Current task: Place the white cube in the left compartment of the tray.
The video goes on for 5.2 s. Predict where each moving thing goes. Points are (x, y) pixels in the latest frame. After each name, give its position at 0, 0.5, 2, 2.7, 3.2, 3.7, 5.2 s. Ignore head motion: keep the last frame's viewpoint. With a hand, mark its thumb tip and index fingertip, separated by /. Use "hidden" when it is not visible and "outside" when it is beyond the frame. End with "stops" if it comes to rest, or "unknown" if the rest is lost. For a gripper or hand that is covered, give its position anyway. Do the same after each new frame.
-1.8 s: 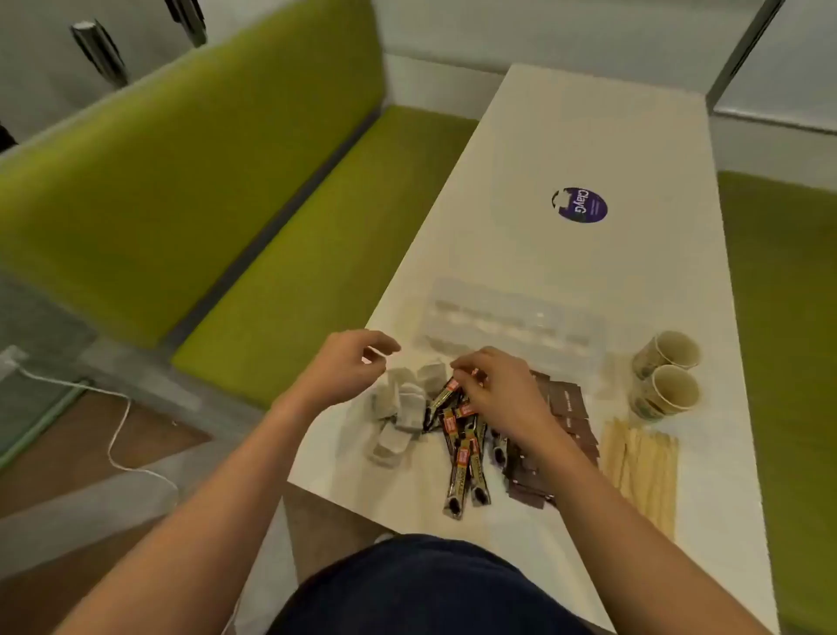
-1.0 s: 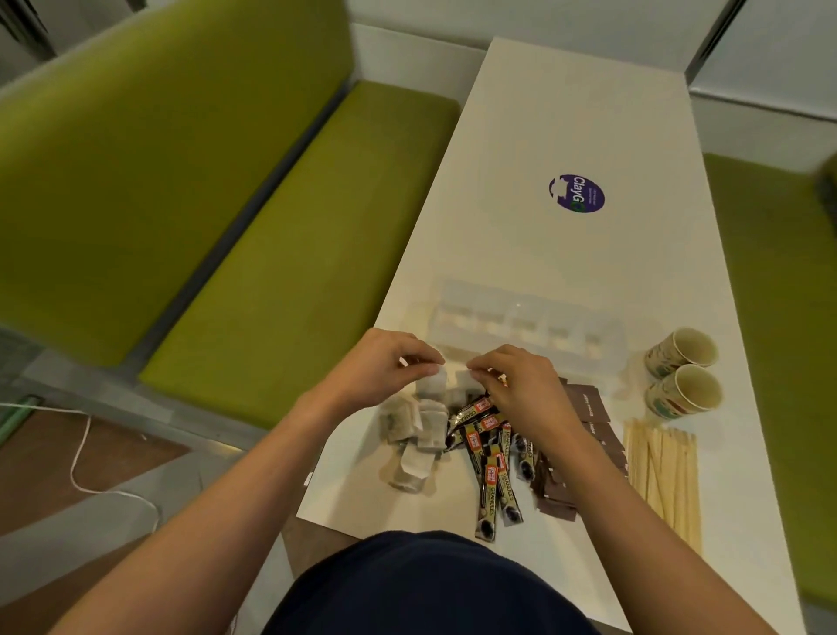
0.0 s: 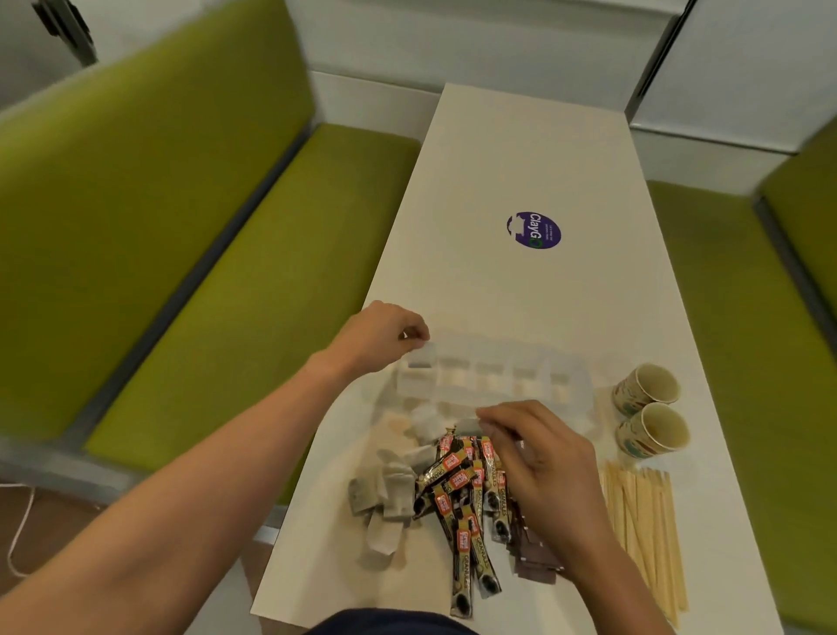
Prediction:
white tea bag: (468, 428) (463, 368) (418, 360) (418, 360) hidden hidden hidden
white tea bag: (418, 457) (418, 457) (415, 452) (424, 345) (419, 363) hidden hidden
white tea bag: (428, 422) (428, 422) (422, 418) (468, 412) (485, 373) (416, 359) (414, 371)
left hand: (420, 338)/(425, 340) (427, 334)/(428, 337) (422, 444)/(411, 442) (421, 334)/(423, 333) (424, 340)/(424, 342) (416, 337)/(418, 340) (358, 488)/(355, 481)
right hand: (491, 429)/(481, 415) (494, 362)/(488, 355) (431, 402)/(420, 390) (486, 401)/(481, 402) (510, 377)/(506, 372) (432, 348)/(430, 349) (406, 471)/(397, 454)

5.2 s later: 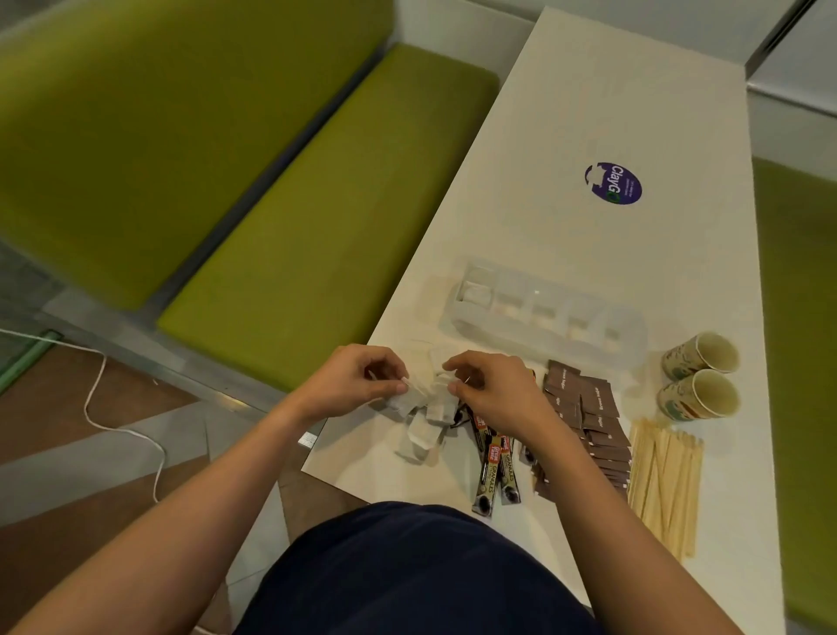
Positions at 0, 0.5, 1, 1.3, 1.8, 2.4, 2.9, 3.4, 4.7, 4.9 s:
white tea bag: (408, 397) (418, 387) (473, 314) (490, 265) (480, 293) (474, 293) hidden hidden hidden hidden
white tea bag: (443, 390) (461, 386) (491, 379) (500, 370) (528, 309) (514, 214) (470, 294) (475, 287) hidden hidden
white tea bag: hidden hidden (421, 385) (421, 385) (421, 385) (421, 385) (421, 385) (427, 380) (480, 286) (475, 296)
white tea bag: (418, 360) (418, 360) (418, 360) (418, 360) (418, 360) (418, 360) (418, 360) (418, 360) (524, 348) (526, 327)
left hand: (406, 388)/(404, 382) (407, 379)/(406, 378) (458, 307)/(464, 299) (480, 253)/(485, 250) (482, 280)/(479, 282) (468, 273)/(475, 272) (414, 288)/(425, 277) (434, 371)/(439, 358) (479, 271)/(482, 269) (477, 280)/(480, 280)
right hand: (452, 383)/(445, 368) (465, 395)/(466, 376) (500, 369)/(498, 358) (513, 363)/(510, 351) (547, 310)/(552, 295) (540, 214)/(543, 201) (479, 289)/(476, 285) (456, 334)/(445, 329) (527, 342)/(527, 341) (532, 327)/(534, 322)

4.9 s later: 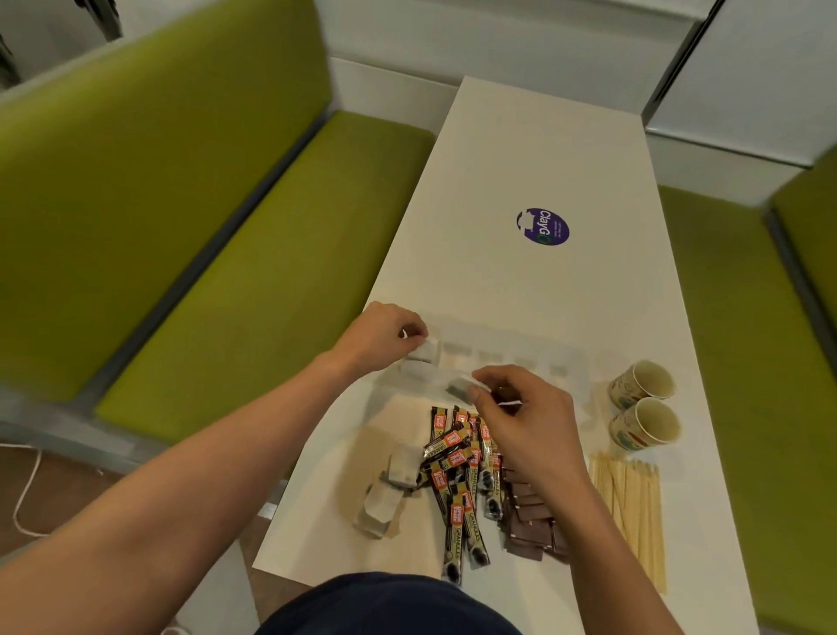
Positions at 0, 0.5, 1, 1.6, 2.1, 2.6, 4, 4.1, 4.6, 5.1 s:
white tea bag: (463, 388) (430, 335) (420, 346) (422, 353) (422, 353) (422, 353) hidden hidden hidden hidden
white tea bag: (382, 501) (382, 501) (382, 501) (382, 501) (381, 501) (409, 401) (421, 352) hidden hidden hidden
white tea bag: (404, 466) (404, 466) (404, 466) (404, 466) (407, 465) (443, 434) (427, 342) stops
left hand: (422, 337)/(425, 336) (413, 331)/(417, 328) (394, 324)/(408, 319) (381, 460)/(378, 444) (377, 500)/(385, 494) (399, 393)/(404, 385) (377, 342)/(399, 314) (373, 349)/(393, 326) (362, 431)/(371, 406) (335, 524)/(364, 503)
right hand: (471, 385)/(472, 379) (442, 329)/(448, 324) (424, 345)/(432, 340) (417, 425)/(417, 424) (419, 447)/(417, 445) (465, 426)/(460, 415) (434, 340)/(435, 326) (432, 340)/(441, 320) (443, 372)/(448, 362) (370, 543)/(374, 511)

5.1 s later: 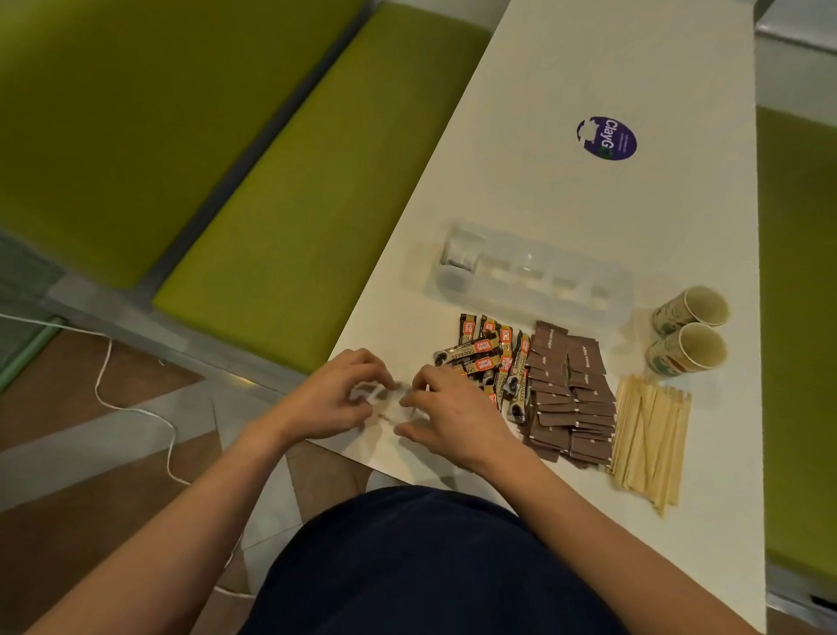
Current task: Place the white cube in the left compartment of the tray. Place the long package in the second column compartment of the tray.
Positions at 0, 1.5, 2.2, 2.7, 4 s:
white tea bag: (386, 403) (446, 326) (475, 253) (467, 244) (467, 247)
left hand: (366, 405)/(393, 391) (438, 327)/(451, 323) (455, 278)/(455, 272) (454, 247)/(455, 245) (487, 345)/(488, 325)
right hand: (396, 424)/(401, 399) (456, 308)/(455, 305) (484, 257)/(486, 251) (463, 245)/(480, 228) (465, 424)/(479, 379)

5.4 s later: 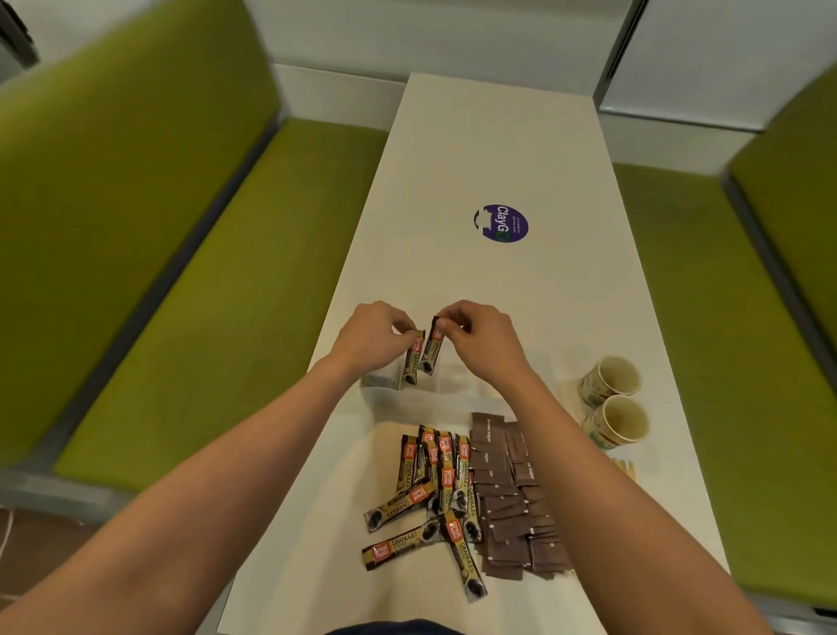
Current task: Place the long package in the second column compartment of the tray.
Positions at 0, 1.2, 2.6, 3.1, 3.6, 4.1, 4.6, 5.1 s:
black and gold coffee stick: (433, 344) (432, 363) stops
black and gold coffee stick: (399, 504) (404, 510) (411, 362) (412, 363) (416, 372) (416, 372) (416, 372) hidden
black and gold coffee stick: (446, 482) (447, 482) (446, 347) (429, 363) stops
black and gold coffee stick: (407, 463) (407, 463) (407, 463) (407, 463) (407, 463) (381, 472) (383, 405) (413, 367)
black and gold coffee stick: hidden hidden (420, 459) (420, 459) (420, 459) (405, 462) (411, 440) (462, 406)
left hand: (414, 331)/(417, 333) (424, 492)/(418, 464) (410, 347)/(415, 345) (414, 344)/(414, 331) (407, 429)/(407, 414) (384, 481)/(373, 450) (371, 389)/(370, 386) (418, 348)/(422, 344)
right hand: (442, 319)/(437, 323) (436, 492)/(450, 448) (458, 329)/(456, 332) (432, 339)/(440, 337) (434, 429)/(434, 425) (401, 448)/(427, 445) (405, 429)/(411, 438) (471, 397)/(465, 398)

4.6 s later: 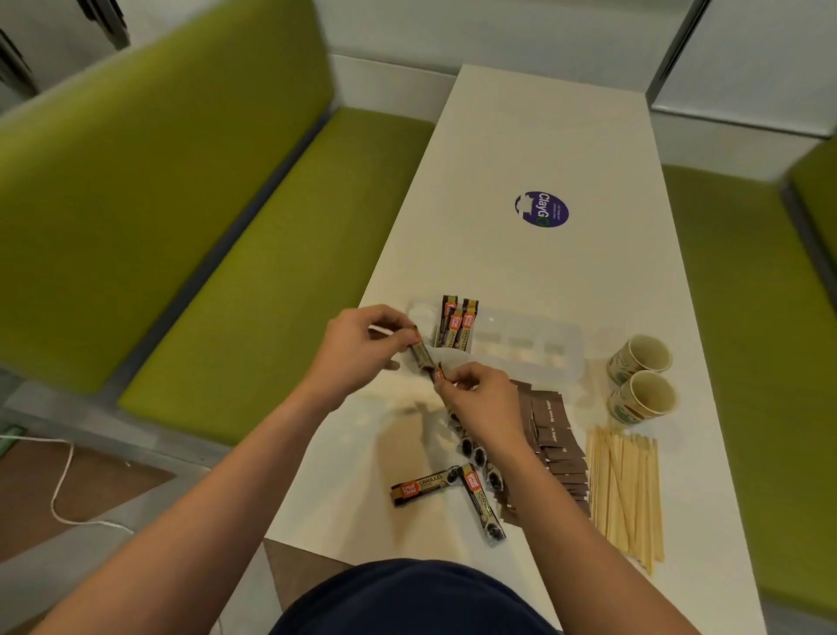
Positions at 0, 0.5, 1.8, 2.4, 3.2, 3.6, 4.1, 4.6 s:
black and gold coffee stick: (421, 354) (449, 327) (446, 329) (446, 329) (446, 329) (446, 329) hidden hidden
black and gold coffee stick: (443, 389) (494, 358) (464, 331) stops
black and gold coffee stick: (426, 484) (426, 484) (426, 484) (426, 484) (434, 496) (427, 467) (447, 313) (448, 326)
black and gold coffee stick: (483, 503) (483, 503) (483, 503) (483, 503) (469, 449) (494, 416) (521, 373) (510, 307)
left hand: (412, 335)/(412, 332) (456, 309)/(459, 306) (409, 312)/(416, 310) (434, 457)/(430, 442) (428, 497)/(410, 480) (415, 478)/(412, 476) (441, 305)/(445, 292) (453, 314)/(458, 303)
right hand: (439, 380)/(443, 388) (503, 352)/(498, 352) (493, 354)/(492, 350) (467, 429)/(465, 427) (460, 452)/(480, 462) (492, 417)/(485, 397) (518, 383)/(534, 359) (513, 300)/(508, 304)

